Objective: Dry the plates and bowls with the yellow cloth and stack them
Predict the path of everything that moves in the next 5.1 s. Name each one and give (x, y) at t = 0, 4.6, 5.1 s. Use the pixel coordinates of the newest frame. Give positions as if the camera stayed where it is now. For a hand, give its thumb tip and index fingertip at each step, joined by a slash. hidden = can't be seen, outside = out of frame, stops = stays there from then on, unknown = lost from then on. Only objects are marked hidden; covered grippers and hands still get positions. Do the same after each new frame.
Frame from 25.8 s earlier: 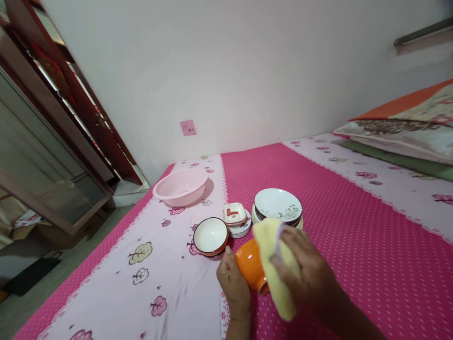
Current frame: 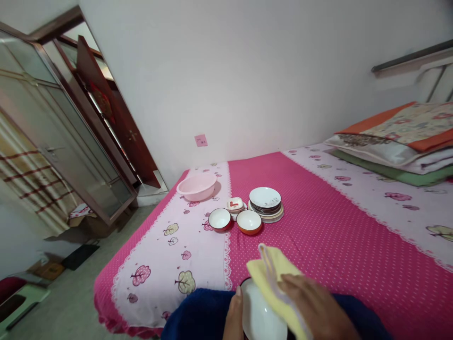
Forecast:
yellow cloth: (277, 285) hidden (262, 290)
orange bowl with white inside: (262, 312) (255, 289) (256, 288)
left hand: (241, 289)/(251, 289) (254, 327)/(252, 266) (244, 291)/(257, 278)

